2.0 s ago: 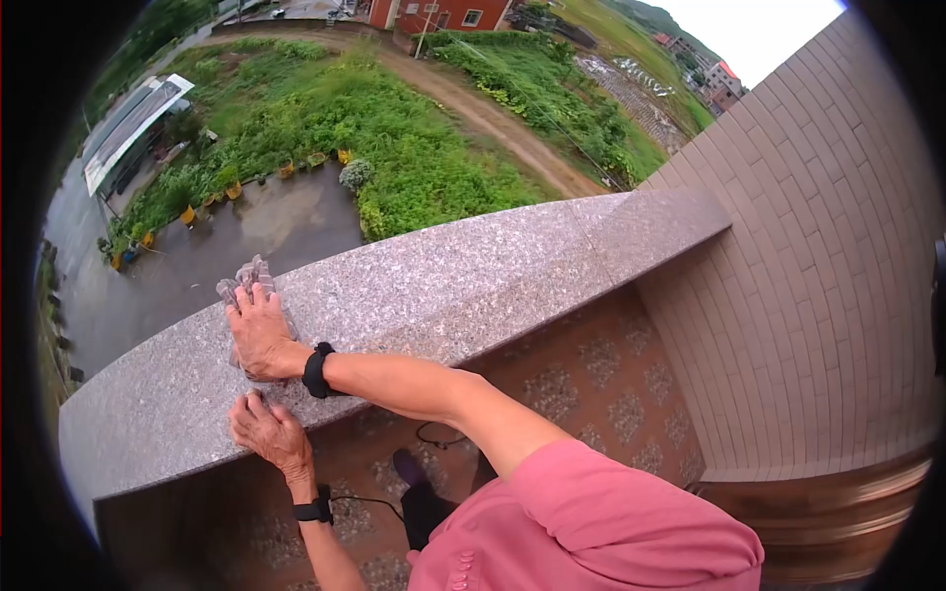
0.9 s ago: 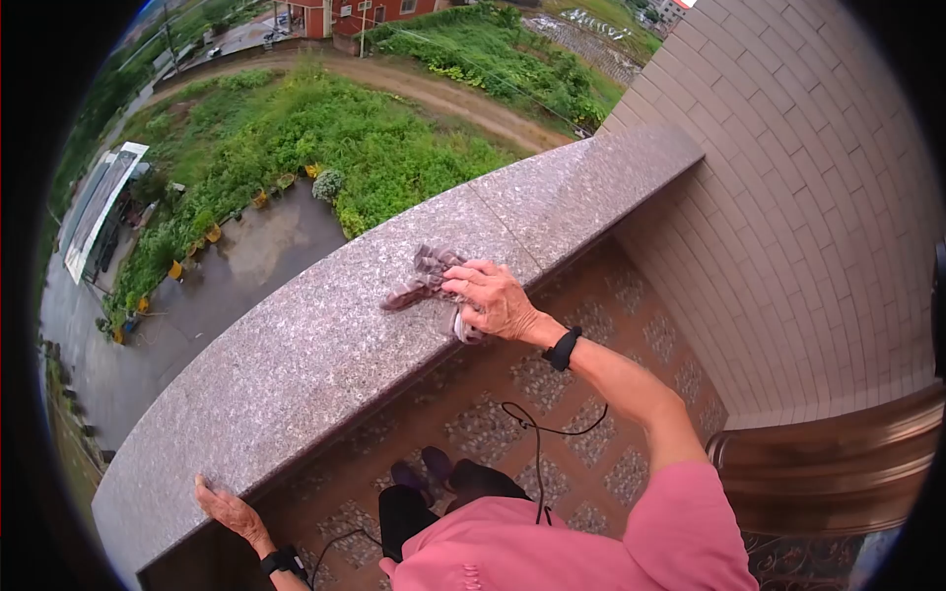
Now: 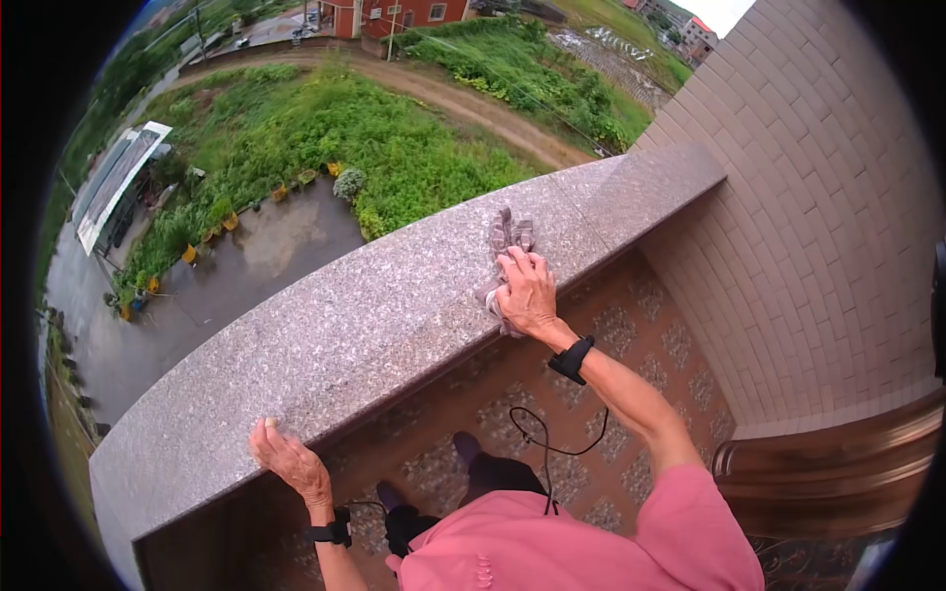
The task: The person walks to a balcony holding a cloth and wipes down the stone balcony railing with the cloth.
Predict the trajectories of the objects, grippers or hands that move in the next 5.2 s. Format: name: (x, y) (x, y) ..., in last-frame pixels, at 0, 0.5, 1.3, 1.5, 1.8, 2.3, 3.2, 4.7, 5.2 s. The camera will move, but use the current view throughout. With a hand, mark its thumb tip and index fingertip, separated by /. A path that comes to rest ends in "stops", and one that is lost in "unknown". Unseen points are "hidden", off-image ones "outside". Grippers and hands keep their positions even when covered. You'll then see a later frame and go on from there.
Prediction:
mauve striped cloth: (507, 266) (307, 370) (203, 409) (249, 337) (393, 258) (490, 216) (218, 362) (465, 306) (513, 278)
left hand: (286, 435)/(268, 417) (196, 492)/(179, 475) (167, 471)/(154, 460) (167, 473)/(154, 462) (164, 475)/(152, 464) (165, 475)/(153, 465) (174, 469)/(162, 457) stops
right hand: (508, 282)/(505, 254) (322, 411)/(302, 380) (209, 417)/(190, 401) (250, 343)/(233, 325) (385, 246)/(376, 224) (479, 210)/(492, 192) (216, 395)/(208, 356) (477, 316)/(471, 290) (508, 271)/(520, 251)

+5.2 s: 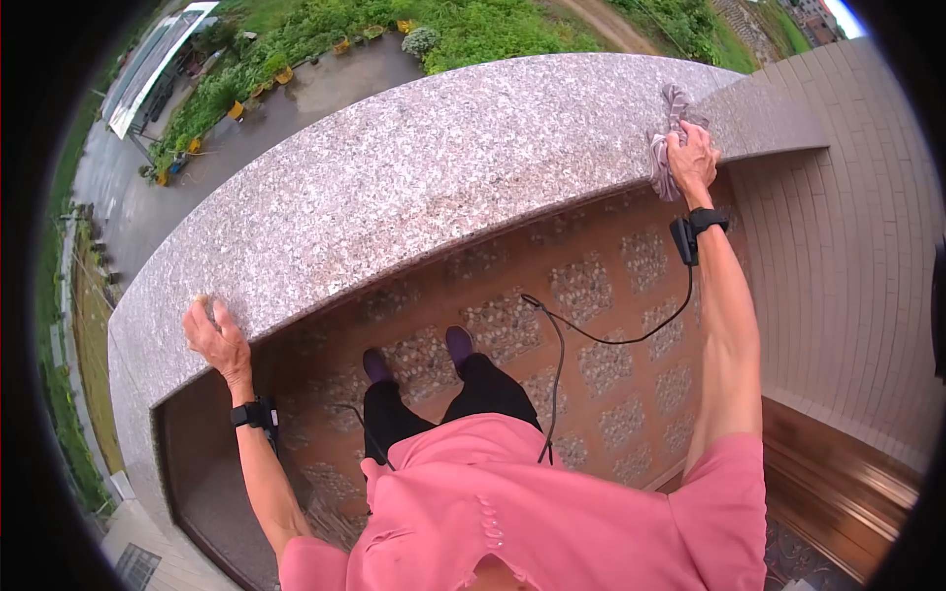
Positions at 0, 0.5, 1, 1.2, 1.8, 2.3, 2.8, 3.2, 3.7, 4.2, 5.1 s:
mauve striped cloth: (673, 140) (601, 212) (645, 183) (576, 208) (350, 333) (512, 257) (317, 328) (233, 382) (220, 432) (225, 321) (158, 330)
left hand: (217, 299)/(202, 291) (218, 297)/(202, 287) (218, 297)/(202, 290) (219, 297)/(203, 289) (221, 299)/(204, 290) (220, 300)/(204, 291) (203, 335)/(194, 321) (140, 372)/(131, 365) stops
right hand: (673, 131)/(683, 118) (630, 203)/(633, 196) (671, 174)/(658, 162) (610, 192)/(611, 181) (374, 292)/(376, 277) (542, 236)/(530, 216) (341, 299)/(348, 281) (243, 355)/(248, 335) (210, 399)/(197, 403) (248, 312)/(229, 265) (156, 351)/(145, 336)

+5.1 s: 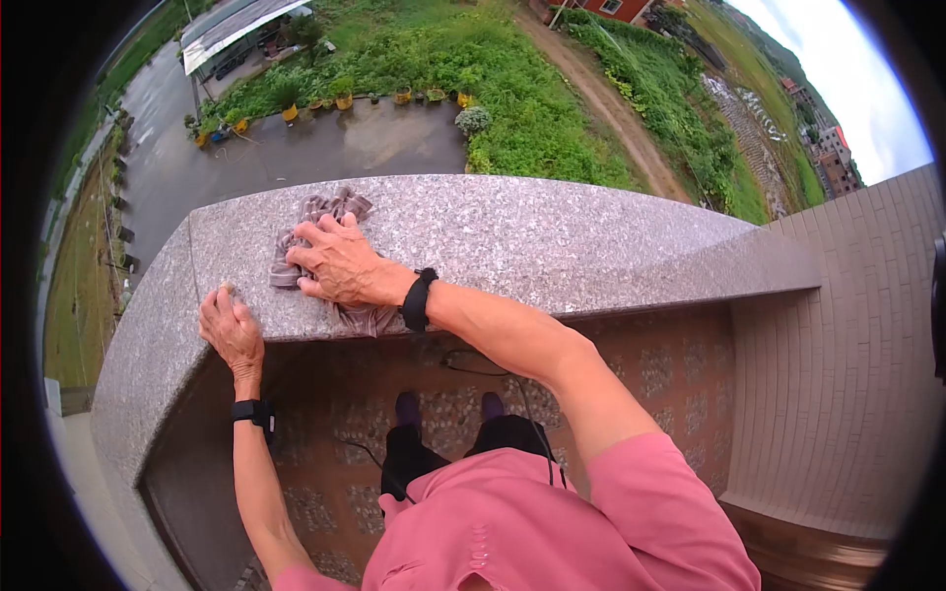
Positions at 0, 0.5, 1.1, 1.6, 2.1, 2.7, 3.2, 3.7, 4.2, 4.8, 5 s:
mauve striped cloth: (328, 259) (581, 219) (581, 204) (332, 211) (246, 224) (541, 238) (498, 278) (232, 298) (167, 303) (352, 221) (361, 217)
left hand: (235, 300)/(223, 283) (227, 298)/(218, 280) (232, 298)/(222, 283) (238, 300)/(225, 286) (235, 303)/(219, 287) (235, 302)/(225, 288) (235, 300)/(226, 287) (165, 355)/(153, 341) (159, 357)/(144, 343) stops
right hand: (307, 280)/(298, 254) (577, 191)/(577, 182) (565, 169)/(559, 167) (296, 198)/(290, 184) (244, 256)/(234, 229) (545, 260)/(544, 242) (480, 287)/(480, 265) (218, 336)/(210, 313) (158, 329)/(153, 315) (332, 177)/(345, 158) (338, 172)/(352, 156)

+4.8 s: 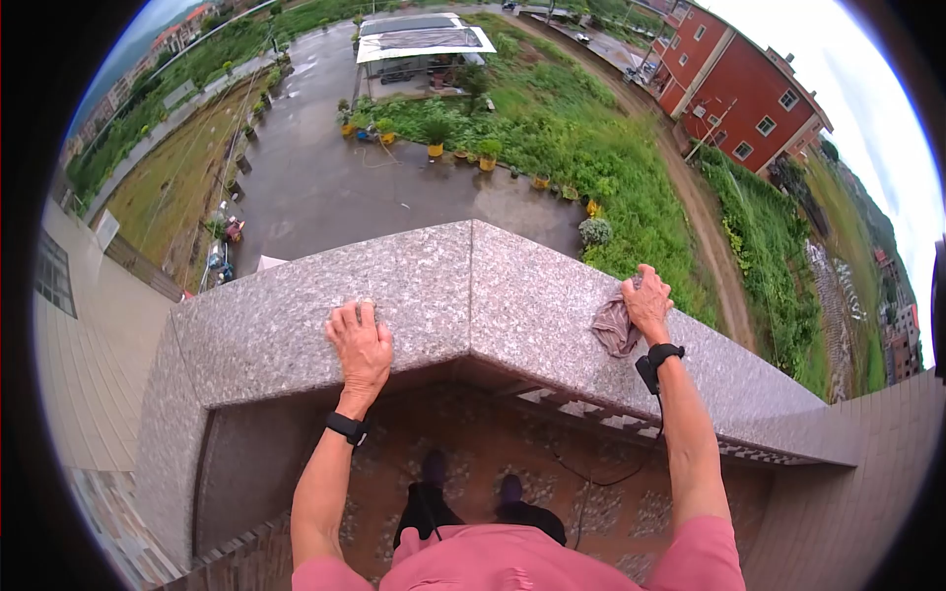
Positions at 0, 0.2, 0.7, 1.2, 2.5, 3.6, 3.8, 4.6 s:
mauve striped cloth: (621, 316) (623, 315) (447, 249) (361, 270) (697, 398) (397, 322) (335, 329) (348, 299)
left hand: (379, 323)/(366, 301) (380, 324)/(367, 302) (378, 325)/(364, 301) (324, 330)/(307, 313) (288, 330)/(277, 325) (290, 336)/(279, 331) (282, 338)/(270, 329) (215, 361)/(203, 352)
right hand: (624, 277)/(633, 268) (622, 274)/(631, 266) (424, 223)/(423, 210) (334, 302)/(326, 270) (679, 435)/(699, 409) (374, 355)/(364, 318) (323, 366)/(304, 335) (343, 274)/(332, 260)

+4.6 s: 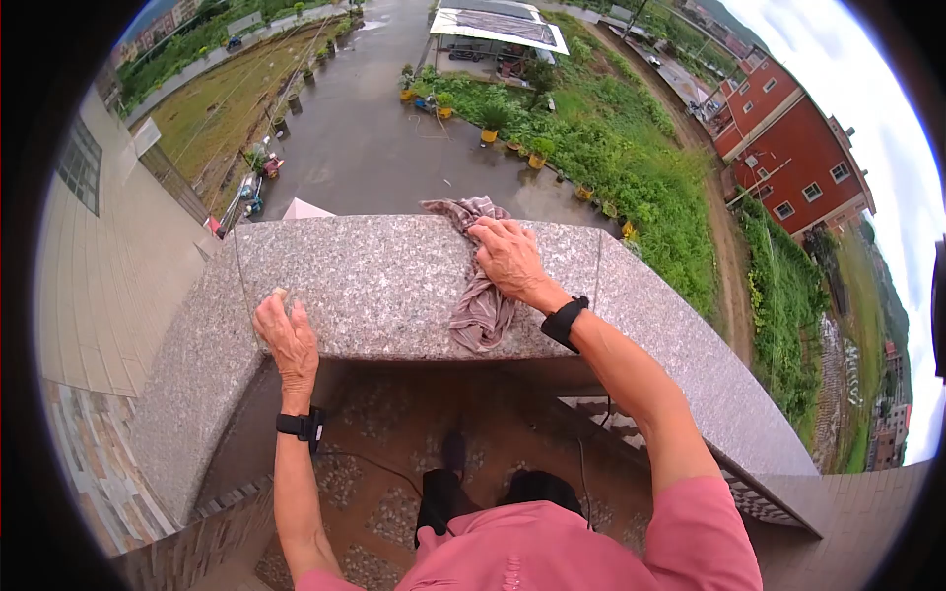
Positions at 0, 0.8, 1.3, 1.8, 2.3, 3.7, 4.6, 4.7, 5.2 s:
mauve striped cloth: (482, 273) (587, 279) (545, 264) (320, 251) (276, 292) (441, 307) (274, 317) (274, 317) (285, 296)
left hand: (299, 303)/(283, 289) (298, 307)/(282, 289) (299, 308)/(284, 295) (238, 337)/(223, 323) (225, 341)/(206, 323) (218, 341)/(205, 325) (221, 333)/(203, 321) (227, 329)/(208, 313) (297, 301)/(306, 264)
right hand: (484, 247)/(473, 230) (596, 241)/(598, 229) (515, 236)/(511, 223) (281, 245)/(269, 228) (257, 347)/(244, 321) (427, 374)/(404, 325) (344, 270)/(346, 248) (370, 257)/(372, 244) (370, 257)/(368, 248)

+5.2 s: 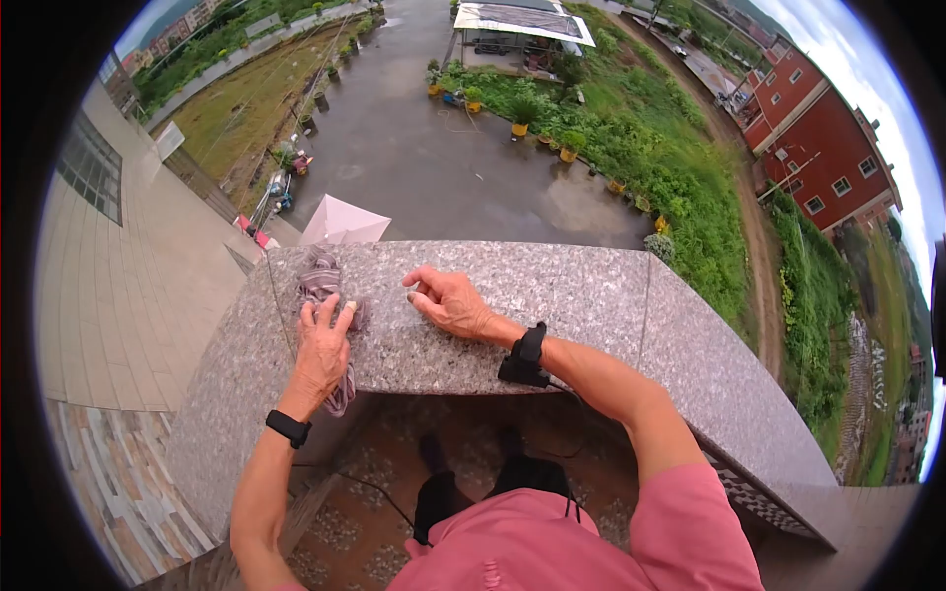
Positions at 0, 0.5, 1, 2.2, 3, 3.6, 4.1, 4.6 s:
mauve striped cloth: (325, 325) (312, 282) (223, 365) (350, 286) (216, 460) (212, 474) stops
left hand: (339, 335)/(348, 297) (308, 258)/(311, 227) (204, 339)/(196, 318) (382, 292)/(383, 260) (215, 464)/(197, 446) (204, 470)/(188, 460) stops

